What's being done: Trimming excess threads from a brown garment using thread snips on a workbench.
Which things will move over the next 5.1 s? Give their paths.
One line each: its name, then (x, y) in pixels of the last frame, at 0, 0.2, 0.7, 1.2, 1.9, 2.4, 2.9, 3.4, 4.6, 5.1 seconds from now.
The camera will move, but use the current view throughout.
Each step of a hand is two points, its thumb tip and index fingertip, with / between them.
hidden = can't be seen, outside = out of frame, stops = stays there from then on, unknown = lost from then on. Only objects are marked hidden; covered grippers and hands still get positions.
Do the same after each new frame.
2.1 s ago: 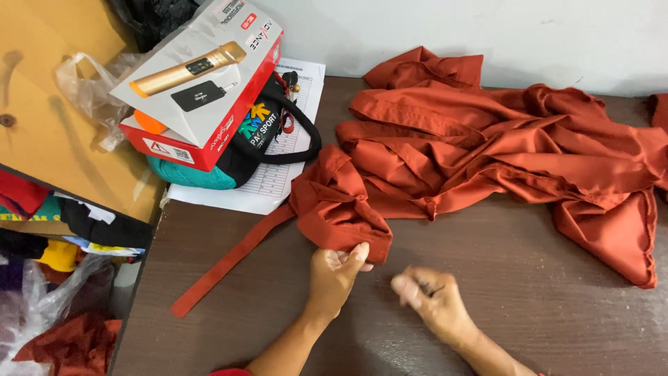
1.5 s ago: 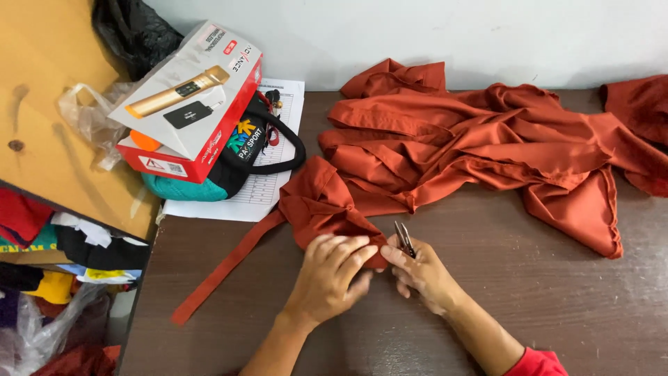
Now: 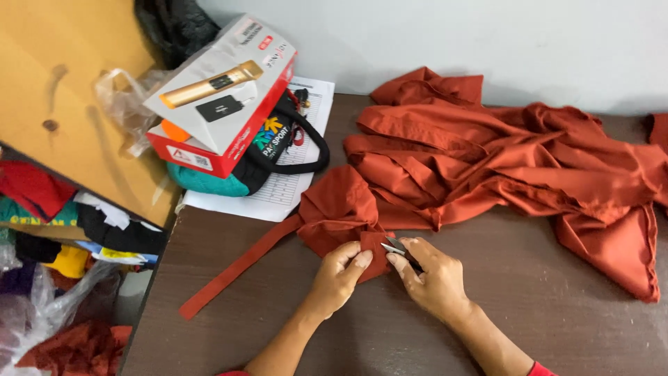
black metal thread snips: (401, 253) (403, 247) (401, 257) (399, 259) (398, 259) (398, 264) (418, 272) (394, 297) (398, 267) (437, 251)
left hand: (370, 253)/(357, 271) (370, 256)/(359, 272) (375, 260)/(375, 260) (374, 259)/(369, 254) (373, 256)/(377, 247) (374, 259)/(380, 255) (368, 251)/(372, 242) (370, 254)/(376, 248) (375, 261)/(384, 255) (370, 267)/(389, 264)
right hand: (392, 256)/(400, 243) (394, 251)/(400, 244) (394, 260)/(403, 253) (394, 262)/(402, 255) (392, 263)/(396, 256) (398, 262)/(390, 254) (387, 274)/(387, 268) (394, 299)/(385, 299) (394, 264)/(395, 259) (415, 253)/(412, 271)

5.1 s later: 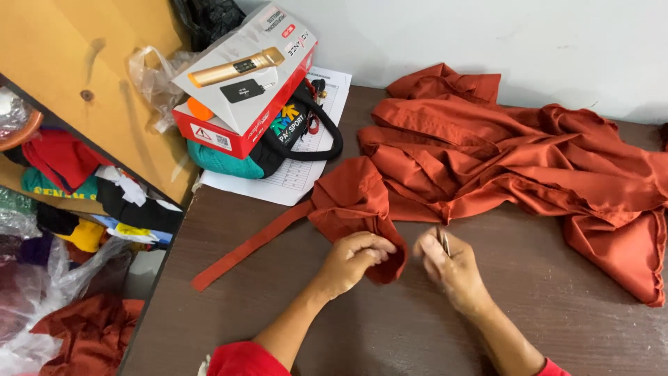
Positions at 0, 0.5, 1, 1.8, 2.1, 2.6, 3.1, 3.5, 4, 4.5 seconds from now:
black metal thread snips: (444, 242) (424, 249) (446, 237) (435, 242) (432, 247) (413, 251) (413, 256) (422, 264) (427, 257) (442, 241)
left hand: (376, 254)/(396, 253) (395, 261)/(398, 247) (383, 254)/(391, 250) (393, 260)/(400, 249) (385, 254)/(397, 251) (375, 242)/(387, 239) (381, 248)/(393, 244) (392, 252)/(398, 241) (397, 257)/(394, 257) (341, 221)/(331, 205)
right hand: (422, 243)/(418, 260) (404, 247)/(404, 243) (416, 240)/(414, 247) (406, 245)/(402, 241) (404, 254)/(403, 260) (402, 258)/(409, 243) (400, 257)/(402, 247) (395, 268)/(405, 255) (404, 250)/(405, 248) (420, 235)/(419, 236)

